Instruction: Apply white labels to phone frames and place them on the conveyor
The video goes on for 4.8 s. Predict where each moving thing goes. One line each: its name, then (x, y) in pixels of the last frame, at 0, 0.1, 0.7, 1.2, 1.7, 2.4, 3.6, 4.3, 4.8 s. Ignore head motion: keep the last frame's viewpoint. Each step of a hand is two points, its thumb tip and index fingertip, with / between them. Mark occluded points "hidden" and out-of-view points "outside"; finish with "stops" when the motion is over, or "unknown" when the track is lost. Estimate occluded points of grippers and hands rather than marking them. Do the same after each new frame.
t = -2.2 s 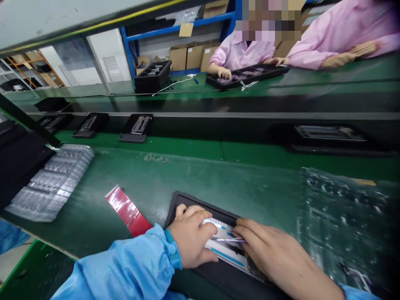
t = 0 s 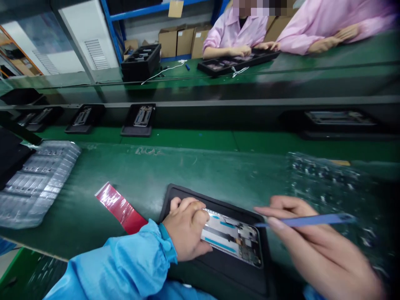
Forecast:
blue plastic pry tool: (306, 221) (271, 225) (257, 224) (261, 225) (260, 232) (263, 224) (266, 231) (320, 294) (218, 258)
black foam tray: (217, 240) (217, 240) (217, 240) (217, 240) (217, 240) (217, 240) (217, 240) (217, 240) (211, 214)
silver phone frame: (224, 234) (224, 234) (224, 234) (224, 234) (224, 234) (224, 234) (224, 234) (224, 234) (220, 216)
left hand: (213, 248)/(211, 218) (213, 249)/(211, 218) (212, 249)/(209, 219) (212, 250)/(209, 220) (212, 249)/(209, 220) (212, 250)/(209, 221) (212, 249)/(210, 222) (212, 251)/(212, 218) (160, 204)/(156, 194)
right hand: (264, 220)/(251, 213) (253, 221)/(243, 215) (240, 221)/(233, 217) (242, 221)/(233, 217) (239, 224)/(232, 222) (243, 220)/(236, 216) (238, 223)/(233, 221) (272, 264)/(263, 254) (242, 230)/(221, 223)

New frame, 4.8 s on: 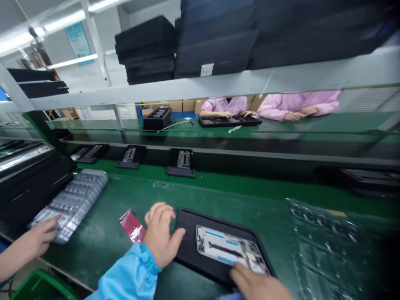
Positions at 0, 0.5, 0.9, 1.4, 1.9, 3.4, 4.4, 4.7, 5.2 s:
blue plastic pry tool: (233, 297) (233, 164) (196, 171) (177, 283) (225, 272) hidden (226, 292) (227, 284) (234, 274)
red film strip with white labels: (133, 227) (133, 227) (139, 229) (153, 289) outside outside (151, 246) (151, 246) (152, 242)
black foam tray: (222, 248) (244, 162) (254, 174) stops
silver phone frame: (230, 250) (243, 208) (254, 172) stops
black foam tray: (181, 163) (181, 163) (188, 163) (209, 256) (226, 272) stops
silver phone frame: (184, 159) (184, 159) (190, 158) (218, 258) (235, 279) stops
left hand: (177, 229)/(174, 219) (143, 219)/(141, 202) (127, 215)/(130, 214) (152, 242)/(154, 248) (205, 292)/(203, 266) (200, 266)/(197, 261) (150, 212)/(148, 211) (150, 212)/(148, 211) (147, 209)/(145, 208)
right hand: (251, 266)/(232, 258) (232, 163)/(222, 163) (203, 168)/(195, 171) (191, 270)/(178, 266) (203, 273)/(201, 276) unknown

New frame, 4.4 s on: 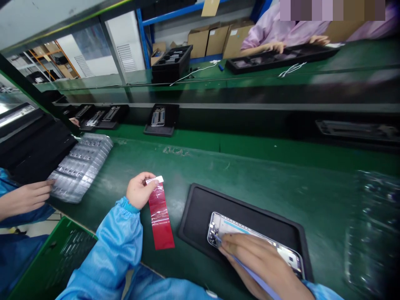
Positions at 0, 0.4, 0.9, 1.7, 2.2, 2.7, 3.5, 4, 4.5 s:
blue plastic pry tool: (250, 272) (255, 269) (270, 263) outside outside outside (284, 262) (264, 255) (261, 243)
red film strip with white labels: (160, 213) (160, 214) (161, 210) (146, 197) stops
left hand: (159, 180)/(156, 179) (159, 181)/(157, 179) (155, 178)/(153, 176) (197, 213)/(205, 211) (203, 225)/(212, 226) (259, 263)/(267, 263) (255, 246)/(256, 236) (252, 262)/(251, 234) (248, 260)/(246, 233)
right hand: (228, 250)/(222, 252) (226, 249)/(221, 245) (242, 251)/(236, 249) outside outside outside (296, 266)/(285, 258) (279, 255)/(271, 247) (277, 247)/(265, 242)

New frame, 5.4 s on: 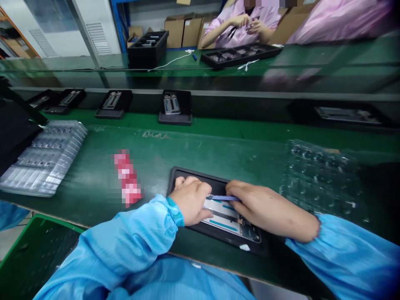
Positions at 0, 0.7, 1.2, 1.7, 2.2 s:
blue plastic pry tool: (223, 197) (236, 195) (234, 220) (227, 221) (269, 208)
right hand: (234, 198)/(231, 200) (235, 198)/(227, 194) (241, 211)/(227, 202) (243, 216)/(227, 201) (250, 204)/(244, 209)

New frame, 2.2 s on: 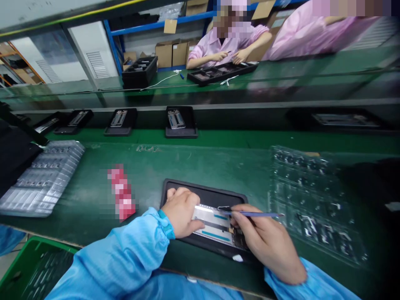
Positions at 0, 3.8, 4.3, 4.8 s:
blue plastic pry tool: (253, 214) (211, 222) hidden hidden
red film strip with white labels: (121, 193) (153, 229) (167, 203) (157, 223)
silver phone frame: (176, 118) (176, 118) (188, 126) hidden
left hand: (205, 226)/(199, 205) (146, 209)/(148, 208) (166, 211)/(171, 203) (165, 199)/(172, 188)
right hand: (236, 212)/(232, 217) (197, 220)/(199, 225) (189, 127)/(189, 122) unknown

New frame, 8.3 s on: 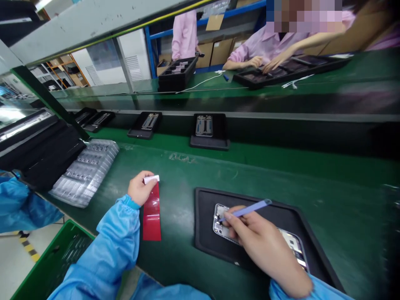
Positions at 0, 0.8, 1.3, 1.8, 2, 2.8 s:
blue plastic pry tool: (247, 210) (247, 220) (248, 215) stops
right hand: (224, 210)/(224, 215) (225, 219)/(225, 222) (226, 215)/(225, 217) stops

